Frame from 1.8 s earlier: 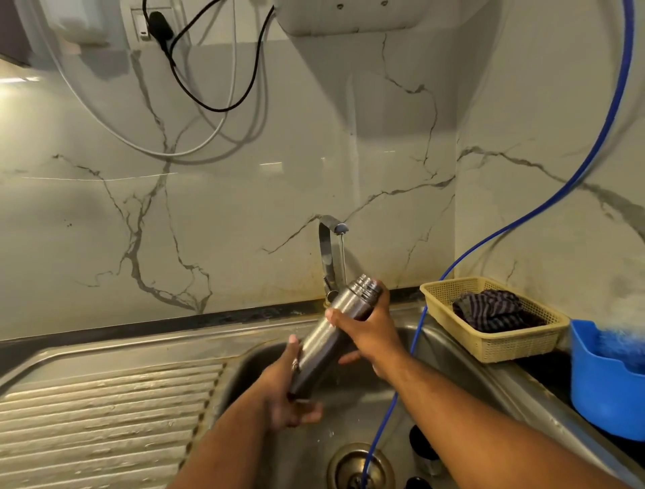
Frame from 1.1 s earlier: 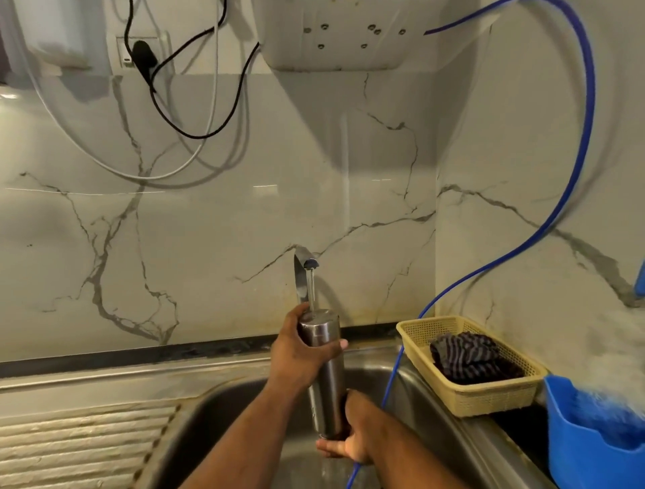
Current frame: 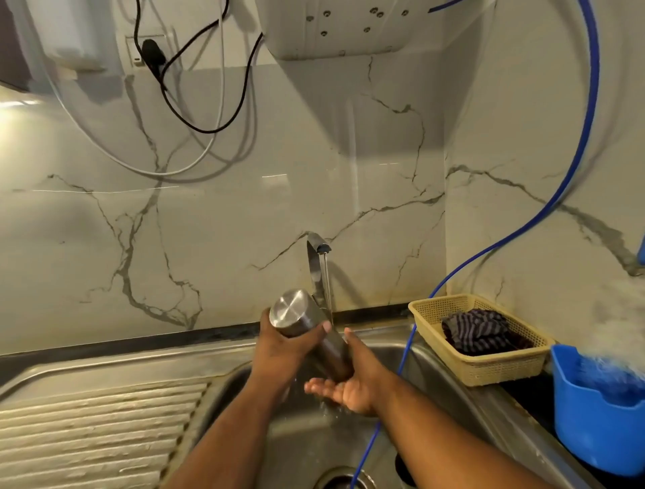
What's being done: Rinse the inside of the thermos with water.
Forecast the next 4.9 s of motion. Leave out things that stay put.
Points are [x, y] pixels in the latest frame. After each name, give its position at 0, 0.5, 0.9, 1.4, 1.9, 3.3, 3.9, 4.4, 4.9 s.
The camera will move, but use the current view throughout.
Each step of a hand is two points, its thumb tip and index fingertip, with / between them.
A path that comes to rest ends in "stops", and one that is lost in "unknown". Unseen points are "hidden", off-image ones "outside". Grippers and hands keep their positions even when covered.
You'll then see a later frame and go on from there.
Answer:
stainless steel thermos: [316, 338] [303, 389] [318, 386] [326, 403] [280, 346] [289, 392] [260, 341] [103, 317] [86, 324]
left hand: [332, 328]/[293, 301] [285, 473]/[282, 421] [291, 447]/[276, 378] [291, 435]/[276, 369] [269, 342]/[227, 315] [238, 365]/[245, 360] [279, 374]/[263, 339] [137, 327]/[107, 324] [119, 334]/[85, 332]
right hand: [339, 330]/[326, 361] [303, 340]/[324, 336] [298, 354]/[323, 334] [301, 370]/[327, 346] [317, 328]/[314, 368] [267, 407]/[288, 362] [234, 351]/[268, 315] [224, 392]/[246, 341] [234, 394]/[253, 349]

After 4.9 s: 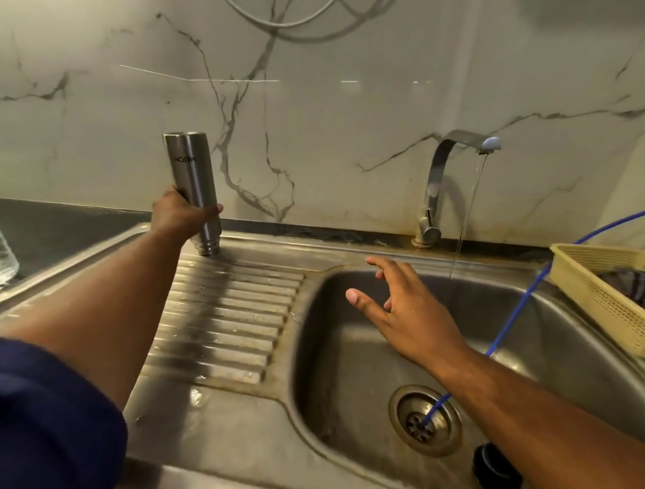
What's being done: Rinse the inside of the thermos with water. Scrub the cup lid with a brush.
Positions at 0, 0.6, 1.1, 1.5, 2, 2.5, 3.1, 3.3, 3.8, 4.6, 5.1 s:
steel cup lid with black lining: [531, 434] [531, 434] [531, 434] [531, 434] [533, 430] [524, 300] [473, 276] [471, 275] [467, 269] [510, 336] [622, 352]
left hand: [224, 208]/[193, 199] [319, 212]/[272, 177] [476, 333]/[443, 301] [468, 350]/[446, 323] [478, 355]/[459, 328] [509, 352]/[479, 274] [472, 287]/[445, 258] [465, 294]/[444, 258] [443, 249]/[456, 278] [506, 354]/[492, 307] [608, 374]/[577, 308]
right hand: [353, 292]/[369, 253] [360, 288]/[379, 251] [495, 274]/[499, 256] [533, 422]/[500, 384] [530, 437]/[503, 394] [509, 326]/[505, 279] [465, 309]/[465, 269] [463, 318]/[473, 266] [467, 315]/[470, 258] [565, 326]/[545, 318] outside

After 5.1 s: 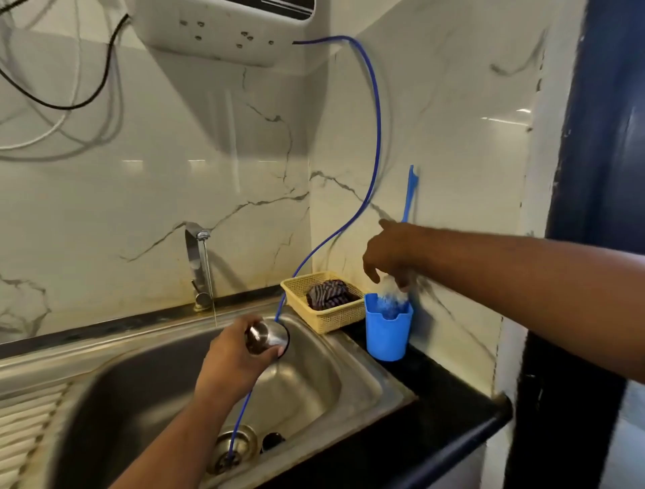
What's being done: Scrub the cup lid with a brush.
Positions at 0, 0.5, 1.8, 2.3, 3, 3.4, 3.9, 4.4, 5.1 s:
steel cup lid with black lining: [267, 338] [260, 338] [150, 341] [147, 341] [150, 333] [147, 336] [141, 331] [135, 330] [130, 322]
blue and white bottle brush: [401, 252] [403, 205] [230, 324] [226, 333] [232, 330] [226, 332] [234, 331] [230, 331] [230, 327]
left hand: [282, 352]/[265, 321] [276, 349]/[258, 323] [138, 325]/[161, 327] [126, 317]/[160, 324] [117, 315]/[154, 324] [114, 310]/[159, 316] [118, 316]/[148, 321] [113, 316]/[144, 317] [119, 307]/[147, 311]
right hand: [408, 288]/[377, 274] [413, 245]/[383, 231] [201, 332]/[200, 295] [196, 338]/[193, 302] [203, 331]/[207, 297] [196, 337]/[200, 302] [206, 333]/[208, 299] stops

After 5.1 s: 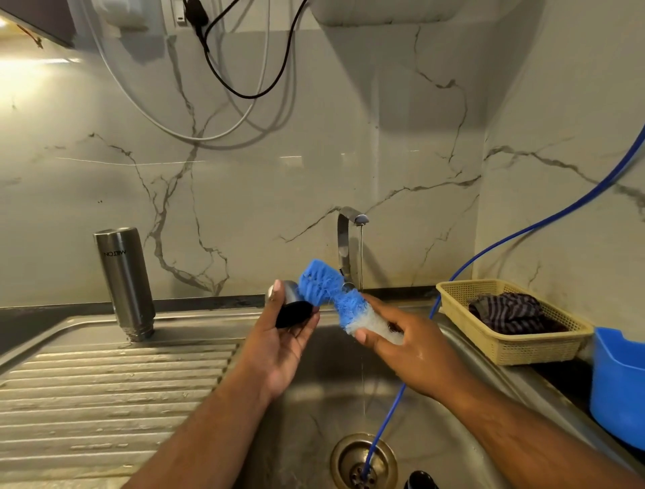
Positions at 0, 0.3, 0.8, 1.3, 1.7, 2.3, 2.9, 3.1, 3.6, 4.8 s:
steel cup lid with black lining: [290, 305] [291, 308] [304, 319] [308, 316] [302, 309] [312, 313] [286, 287] [297, 287] [301, 287] [293, 291]
blue and white bottle brush: [388, 333] [390, 336] [392, 334] [393, 331] [397, 332] [384, 329] [386, 329] [392, 327] [386, 318] [396, 344]
left hand: [281, 287]/[303, 294] [279, 288]/[295, 300] [284, 298]/[310, 310] [288, 302]/[309, 311] [287, 298]/[301, 305] [294, 301]/[310, 302] [280, 285]/[292, 281] [295, 288]/[304, 282] [293, 287]/[307, 284] [288, 293]/[297, 295]
right hand: [358, 331]/[362, 291] [359, 333]/[361, 290] [362, 333]/[361, 292] [363, 329]/[366, 293] [365, 329]/[372, 297] [355, 322]/[361, 287] [356, 323]/[360, 285] [363, 319]/[370, 287] [359, 310]/[368, 272] [359, 349]/[347, 305]

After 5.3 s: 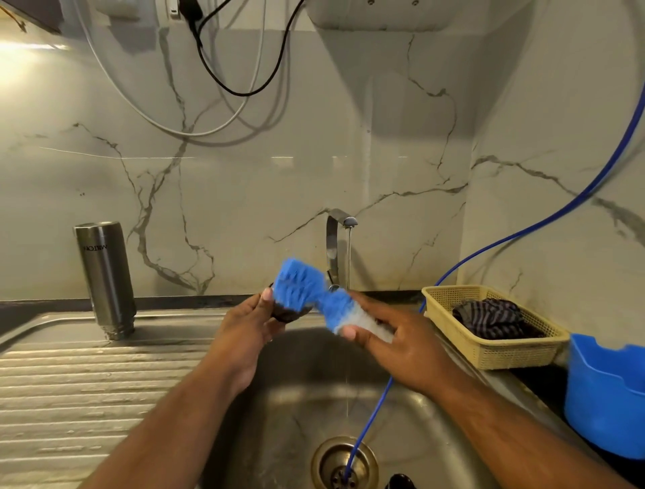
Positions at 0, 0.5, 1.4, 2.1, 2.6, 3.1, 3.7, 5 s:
steel cup lid with black lining: [286, 309] [288, 308] [285, 312] [293, 319] [294, 318] [290, 325] [293, 313] [281, 320]
blue and white bottle brush: [379, 330] [376, 331] [371, 333] [371, 334] [373, 332] [367, 341] [370, 330] [371, 340]
left hand: [270, 293]/[290, 295] [267, 300]/[283, 299] [266, 306]/[277, 307] [277, 312]/[287, 316] [278, 312]/[288, 318] [278, 316]/[287, 320] [274, 308]/[283, 314] [280, 289]/[293, 311]
right hand: [346, 326]/[348, 286] [346, 324]/[349, 289] [338, 326]/[344, 290] [342, 329]/[347, 296] [346, 327]/[351, 296] [338, 335]/[341, 299] [344, 323]/[350, 297] [340, 330]/[340, 299]

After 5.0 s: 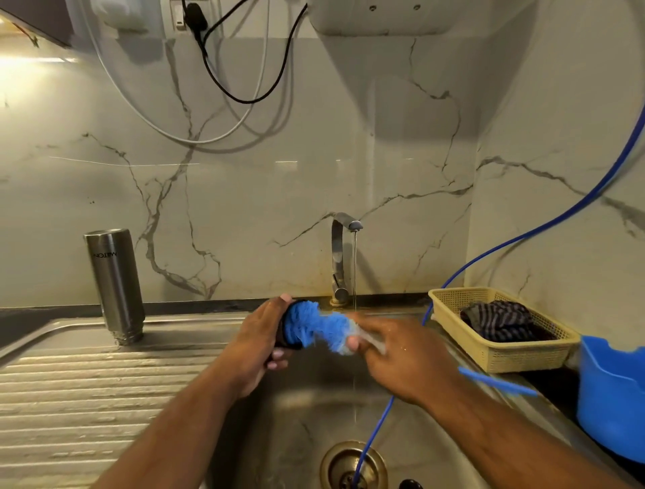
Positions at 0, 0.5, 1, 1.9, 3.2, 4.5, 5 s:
steel cup lid with black lining: [288, 325] [296, 356] [293, 336] [293, 327] [272, 336] [282, 353] [289, 348]
blue and white bottle brush: [378, 344] [378, 326] [372, 385] [357, 382] [379, 341] [382, 340] [385, 336]
left hand: [287, 294]/[300, 315] [300, 318]/[303, 341] [314, 322]/[297, 321] [318, 321]/[299, 308] [280, 308]/[286, 336] [297, 323]/[309, 359] [298, 315]/[315, 349]
right hand: [347, 334]/[346, 303] [340, 360]/[326, 328] [316, 395]/[326, 342] [323, 382]/[317, 325] [347, 367]/[321, 326] [345, 369]/[321, 333] [350, 358]/[323, 327]

